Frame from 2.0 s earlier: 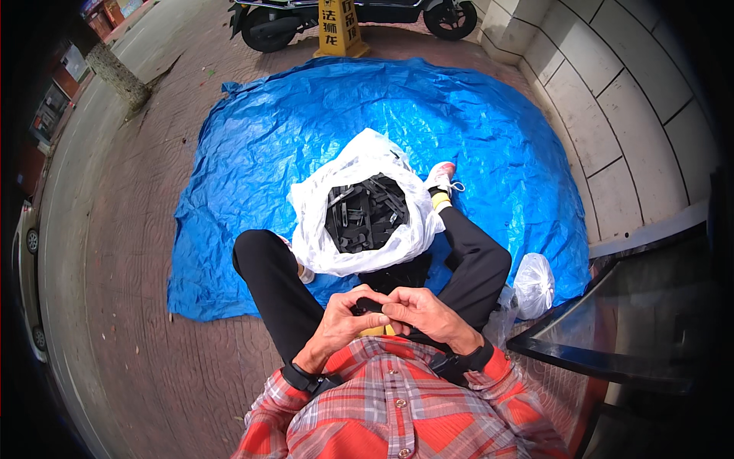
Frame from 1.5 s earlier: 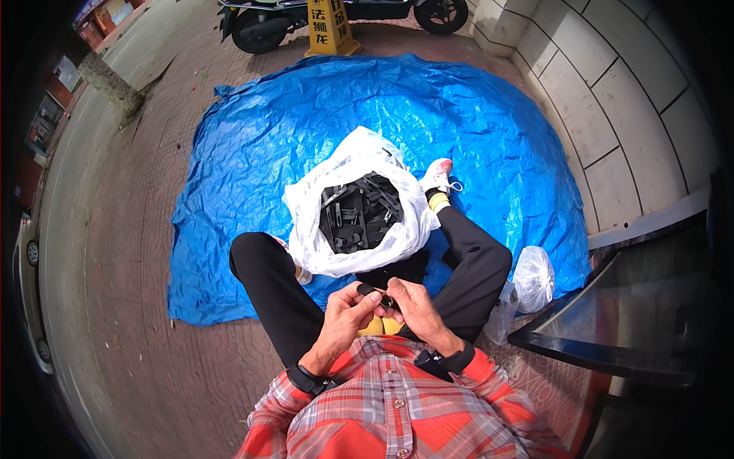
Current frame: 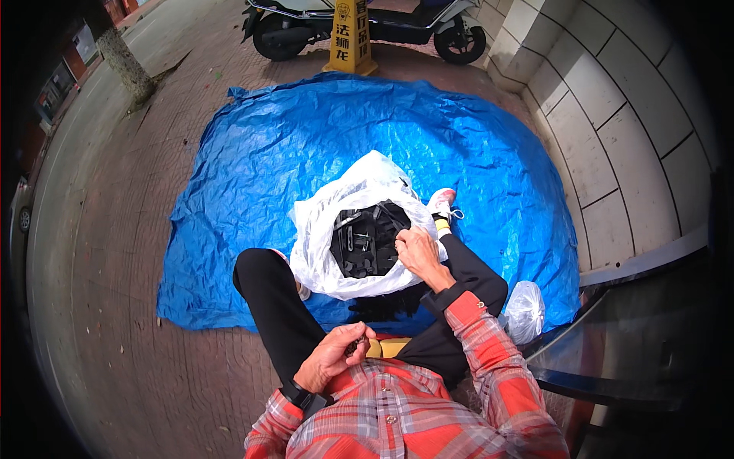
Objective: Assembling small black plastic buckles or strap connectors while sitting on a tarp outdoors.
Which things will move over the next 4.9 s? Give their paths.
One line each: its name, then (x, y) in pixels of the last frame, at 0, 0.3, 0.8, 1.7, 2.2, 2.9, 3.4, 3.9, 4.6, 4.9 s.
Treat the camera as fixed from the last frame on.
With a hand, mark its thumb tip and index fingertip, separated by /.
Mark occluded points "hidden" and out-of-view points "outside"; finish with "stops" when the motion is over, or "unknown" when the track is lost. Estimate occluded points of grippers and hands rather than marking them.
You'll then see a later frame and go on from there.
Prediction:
black strap: (392, 220) (396, 214) (393, 289) (360, 341) (385, 319) (378, 329) (371, 320) (377, 314) (387, 317) (387, 321)
handful of small buckles: (352, 347) (350, 322) (351, 320) (352, 322) (341, 321) (345, 330) (346, 328) (352, 327) (355, 331) (356, 332)
left hand: (359, 324)/(370, 339) (351, 295)/(364, 307) (355, 305)/(365, 299) (374, 322)/(371, 307) (361, 322)/(359, 310) (372, 336)/(372, 322) (377, 328)/(367, 320) (379, 323)/(372, 311) (375, 320)/(377, 316) (377, 325)/(381, 322)
right hand: (399, 241)/(402, 240) (399, 234)/(401, 234) (391, 304)/(389, 300) (389, 334)/(386, 324) (403, 328)/(402, 316) (387, 332)/(385, 328) (384, 316)/(390, 307) (382, 308)/(385, 311) (387, 313)/(386, 321) (390, 312)/(389, 322)

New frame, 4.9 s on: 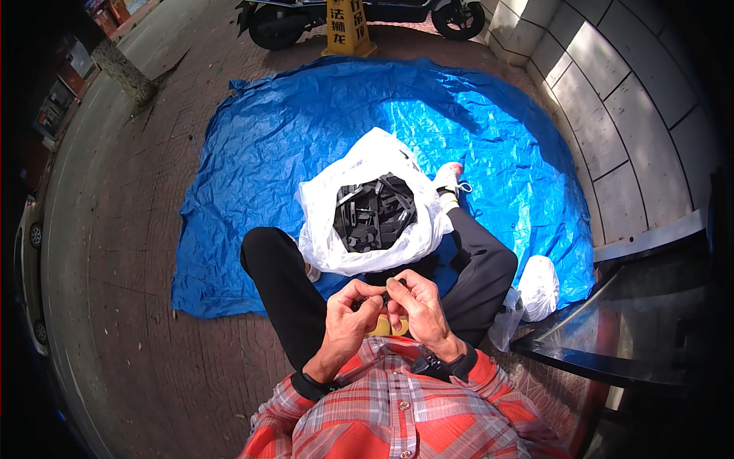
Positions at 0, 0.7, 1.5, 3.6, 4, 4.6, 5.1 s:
black strap: (388, 293) (389, 298) (383, 299) (392, 300) (445, 293) hidden hidden
handful of small buckles: (357, 305) (358, 309) (352, 304) (373, 314) (377, 302) (373, 304) (356, 295)
left hand: (378, 297)/(383, 294) (382, 304)/(383, 300) (374, 302)/(380, 290) (400, 313)/(396, 309) (382, 300)/(388, 292) (369, 302)/(375, 294) (357, 288)/(364, 281)
right hand: (390, 283)/(390, 294) (393, 289)/(392, 299) (388, 295)/(396, 284) (398, 300)/(406, 309) (445, 285)/(445, 289) (420, 219)/(424, 214) (412, 254)/(413, 230)

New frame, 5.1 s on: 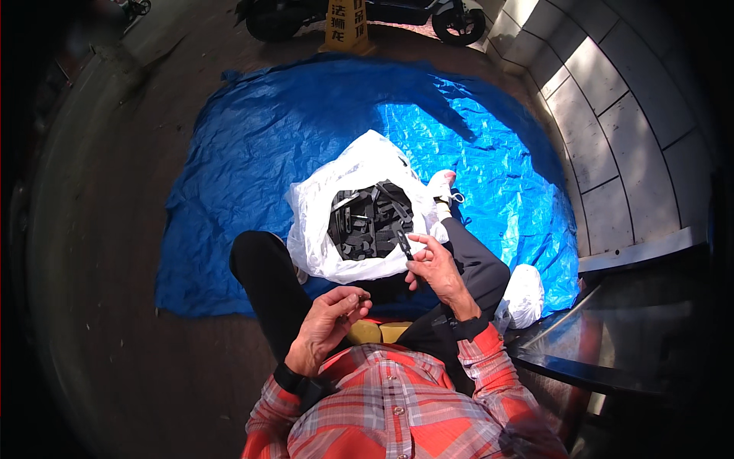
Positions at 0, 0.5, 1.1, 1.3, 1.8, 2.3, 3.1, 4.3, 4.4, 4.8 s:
black strap: (406, 247) (388, 307) (375, 309) (374, 316) (384, 302) (389, 301) (391, 308) (387, 317) (381, 311) (389, 313)
handful of small buckles: (354, 305) (367, 298) (356, 315) (351, 320) (356, 313) (360, 319) (361, 313) (353, 320) stops
left hand: (356, 298)/(363, 290) (367, 301)/(372, 289) (382, 320)/(384, 304) (378, 325)/(380, 310) (385, 312)/(379, 301) (389, 311)/(382, 299) (381, 308)/(382, 302) (376, 310)/(381, 301) (373, 310)/(381, 300) (380, 314)/(385, 302)
right hand: (410, 263)/(412, 239) (407, 317)/(395, 304) (393, 320)/(391, 312) (394, 325)/(390, 323) (392, 310)/(399, 298) (396, 292)/(395, 295) (397, 299)/(394, 304) (382, 327)/(382, 315) (379, 329)/(379, 315) (391, 318)/(402, 306)

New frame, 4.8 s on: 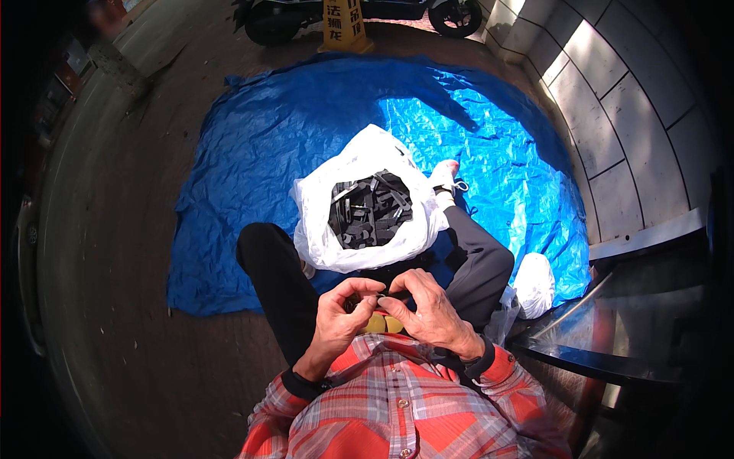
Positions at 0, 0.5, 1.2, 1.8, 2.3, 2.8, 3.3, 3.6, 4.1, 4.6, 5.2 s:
black strap: (383, 297) (384, 315) (379, 316) (362, 301) (369, 305) (377, 302) (387, 295) (388, 296) (444, 278) hidden hidden
handful of small buckles: (351, 303) hidden hidden (351, 309) (355, 312) (360, 309) (360, 304) (361, 304) (368, 312) (362, 311) (353, 308)
left hand: (375, 298)/(380, 286) (385, 305)/(390, 300) (365, 302)/(364, 320) (375, 310)/(376, 300) (382, 315)/(383, 304) (390, 316)/(389, 296) (384, 304)/(385, 291) (386, 300)/(386, 301) (372, 301)/(379, 296) (362, 304)/(367, 299) (354, 298)/(358, 293)
right hand: (385, 302)/(396, 290) (387, 313)/(394, 322) (393, 320)/(392, 325) (382, 301)/(375, 297) (389, 308)/(394, 297) (391, 301)/(391, 311) (396, 298)/(398, 302) (398, 298)/(396, 303) (439, 275)/(438, 273) (439, 242)/(437, 238) (405, 218)/(401, 204)

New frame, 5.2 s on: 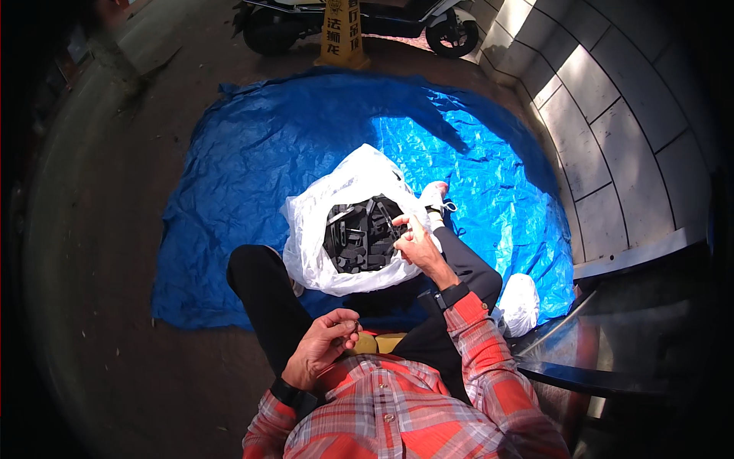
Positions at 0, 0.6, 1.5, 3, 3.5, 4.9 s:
black strap: (390, 220) (399, 268) (381, 315) (368, 335) (378, 314) (387, 320)
handful of small buckles: (350, 332) (342, 307) (352, 313) (348, 339) (356, 329) (356, 330)
left hand: (351, 323)/(355, 318) (341, 302)/(346, 292) (368, 315)/(367, 302) (383, 341)/(381, 327) (381, 323)/(371, 312) (378, 322)/(381, 317)
right hand: (401, 243)/(397, 229) (405, 253)/(403, 238) (393, 324)/(386, 305) (384, 334)/(382, 338) (374, 320)/(383, 313) (391, 310)/(386, 318)

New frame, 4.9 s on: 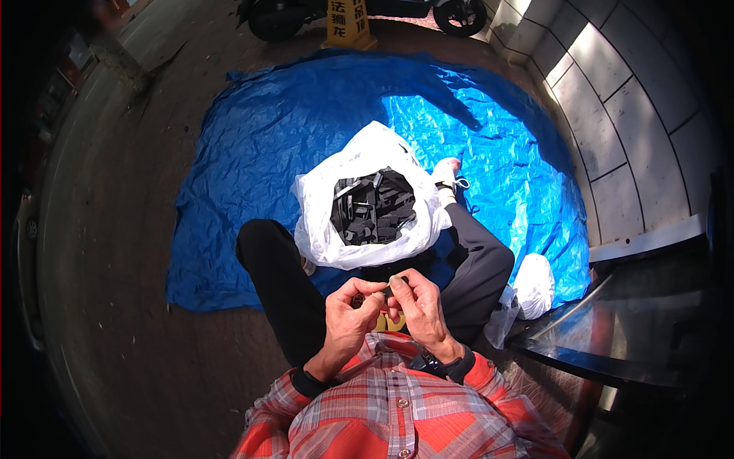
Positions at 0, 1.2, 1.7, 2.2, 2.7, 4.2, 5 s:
black strap: (389, 291) (383, 294) (370, 287) (367, 298) (370, 303) (453, 255) hidden
left hand: (380, 293)/(383, 288) (382, 300)/(384, 283) (385, 303)/(388, 289) (388, 309)/(387, 297) (390, 316)/(388, 299) (364, 296)/(373, 292) (356, 291)/(363, 284)
right hand: (393, 280)/(388, 289) (387, 303)/(400, 303) (393, 292)/(385, 304) (395, 291)/(390, 298) (394, 302)/(399, 290) (444, 255)/(451, 254) (442, 232)/(437, 220)

